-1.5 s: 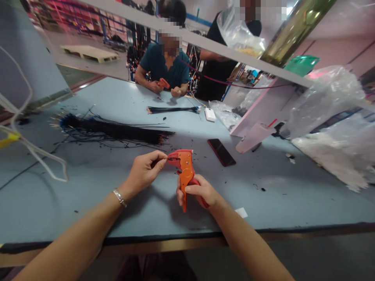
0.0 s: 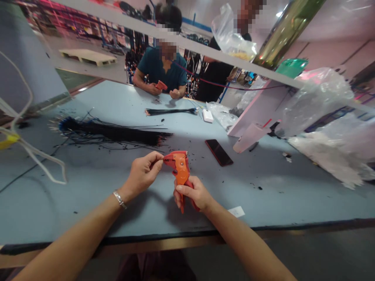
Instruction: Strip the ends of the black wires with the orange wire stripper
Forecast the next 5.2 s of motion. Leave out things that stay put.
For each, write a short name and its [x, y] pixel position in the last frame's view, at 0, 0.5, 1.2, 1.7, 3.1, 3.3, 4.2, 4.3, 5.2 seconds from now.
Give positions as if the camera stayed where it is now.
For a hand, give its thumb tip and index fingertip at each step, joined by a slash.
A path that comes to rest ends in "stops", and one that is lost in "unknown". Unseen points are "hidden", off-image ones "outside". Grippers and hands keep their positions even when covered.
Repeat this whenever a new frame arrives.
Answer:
orange wire stripper: [182, 173] [182, 170] [191, 163] [181, 166] [177, 167] [177, 166] [196, 159] [201, 158] [199, 160]
left hand: [163, 161]/[164, 165] [163, 160]/[164, 163] [160, 157]/[161, 159] [165, 159]/[161, 166] [174, 166]/[173, 173] [175, 165]/[173, 172] [160, 159]/[161, 160] [161, 158]/[160, 158] [165, 157]/[164, 159]
right hand: [175, 187]/[179, 195] [175, 185]/[179, 192] [187, 177]/[183, 174] [175, 182]/[173, 177] [172, 183]/[172, 182] [171, 181]/[173, 182] [191, 168]/[188, 165] [197, 165]/[192, 163] [198, 165]/[194, 162]

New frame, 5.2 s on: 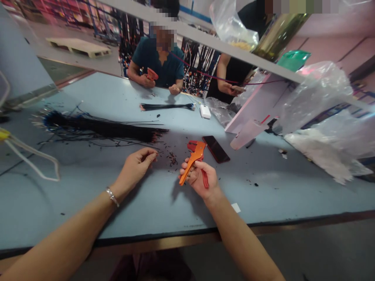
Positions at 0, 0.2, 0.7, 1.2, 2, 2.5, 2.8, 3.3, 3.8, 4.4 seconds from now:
orange wire stripper: [195, 158] [190, 161] [183, 163] [180, 167] [179, 170] [181, 170] [181, 170] [181, 170] [179, 170] [178, 171]
right hand: [194, 162]/[190, 160] [191, 163]/[184, 163] [182, 171]/[176, 172] [184, 179]/[173, 179] [181, 187]/[172, 186] [181, 186]/[175, 186] [178, 187]/[175, 189] [177, 187]/[176, 188] [174, 188]/[175, 190] [171, 188]/[173, 195]

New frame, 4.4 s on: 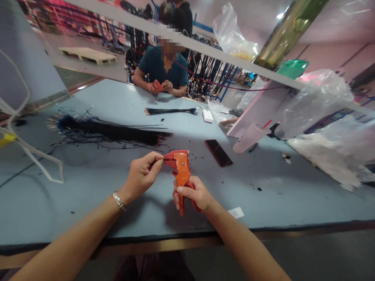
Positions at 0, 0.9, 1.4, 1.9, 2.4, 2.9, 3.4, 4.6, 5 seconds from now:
orange wire stripper: [182, 173] [180, 171] [194, 162] [181, 168] [180, 168] [177, 167] [175, 167] [188, 162] [199, 161]
short black wire: [163, 159] [162, 159] [162, 156] [164, 159] [166, 163] [166, 166] [166, 168] [162, 156] [160, 153]
left hand: [163, 160]/[164, 164] [161, 159]/[163, 163] [159, 157]/[160, 162] [164, 160]/[161, 167] [164, 163]/[161, 170] [167, 166]/[162, 174] [170, 168]/[168, 175] [162, 158]/[161, 165] [160, 156]/[159, 160]
right hand: [176, 189]/[178, 196] [173, 187]/[176, 193] [190, 172]/[186, 171] [175, 185]/[173, 180] [173, 183]/[172, 178] [170, 185]/[171, 182] [170, 183]/[172, 184] [180, 170]/[180, 172] [199, 166]/[194, 163]

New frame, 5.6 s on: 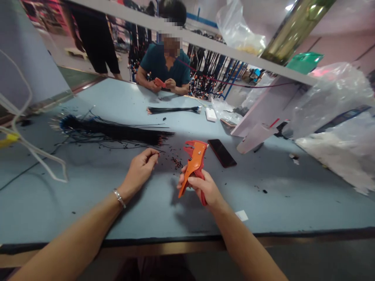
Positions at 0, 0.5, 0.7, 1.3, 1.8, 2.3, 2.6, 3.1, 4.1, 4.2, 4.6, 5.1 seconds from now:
orange wire stripper: [195, 162] [189, 166] [198, 161] [198, 162] [199, 161] [191, 165] stops
short black wire: [159, 153] [166, 159] [172, 166] [160, 157] [163, 157] [160, 152] [154, 157] [151, 163] [145, 166] [147, 164] [147, 166] [154, 170]
left hand: [158, 155]/[160, 158] [165, 160]/[168, 161] [169, 167]/[174, 167] [153, 160]/[162, 159] [159, 159]/[163, 159] [160, 153]/[157, 150] [152, 147]/[149, 146] [151, 148]/[149, 145] [151, 147]/[150, 146] [151, 146]/[149, 146] [154, 148]/[149, 148] [159, 152]/[156, 152]
right hand: [187, 179]/[184, 172] [180, 184]/[180, 175] [182, 178]/[184, 173] [185, 178]/[186, 169] [189, 176]/[189, 167] [181, 184]/[181, 174] [180, 185]/[179, 176] [179, 185]/[179, 175] [179, 185]/[178, 176] [179, 186]/[178, 176] [178, 185]/[178, 176] [181, 182]/[181, 173]

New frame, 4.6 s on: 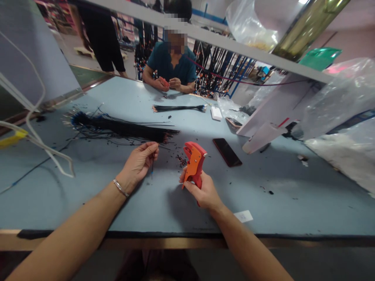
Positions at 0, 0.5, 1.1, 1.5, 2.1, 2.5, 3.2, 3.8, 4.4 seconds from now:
orange wire stripper: [194, 164] [196, 163] [196, 163] [192, 166] [187, 169] stops
short black wire: [153, 162] [160, 166] [157, 166] [163, 155] [169, 156] stops
left hand: [160, 145]/[155, 144] [166, 148]/[162, 149] [169, 152]/[164, 152] [169, 153]/[168, 151] [170, 156]/[172, 146] [170, 156]/[172, 147] [169, 156]/[172, 148] [169, 155]/[169, 156] [170, 156]/[172, 158]
right hand: [184, 182]/[183, 173] [187, 178]/[186, 170] [187, 179]/[186, 170] [193, 183]/[184, 175] [186, 188]/[179, 180] [183, 188]/[179, 183] [181, 186]/[181, 185] [184, 187]/[180, 182] [183, 188]/[179, 183]

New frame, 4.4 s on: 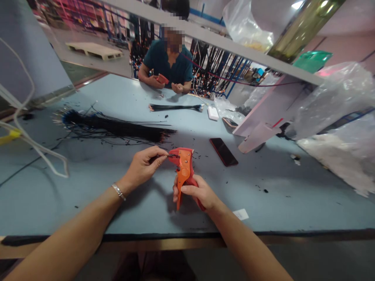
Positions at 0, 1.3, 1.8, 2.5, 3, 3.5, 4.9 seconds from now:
right hand: [180, 188]/[176, 184] [178, 189]/[178, 187] [178, 188]/[178, 187] [178, 188]/[177, 188] [174, 188]/[177, 191] [173, 185]/[176, 191] [178, 179]/[176, 176]

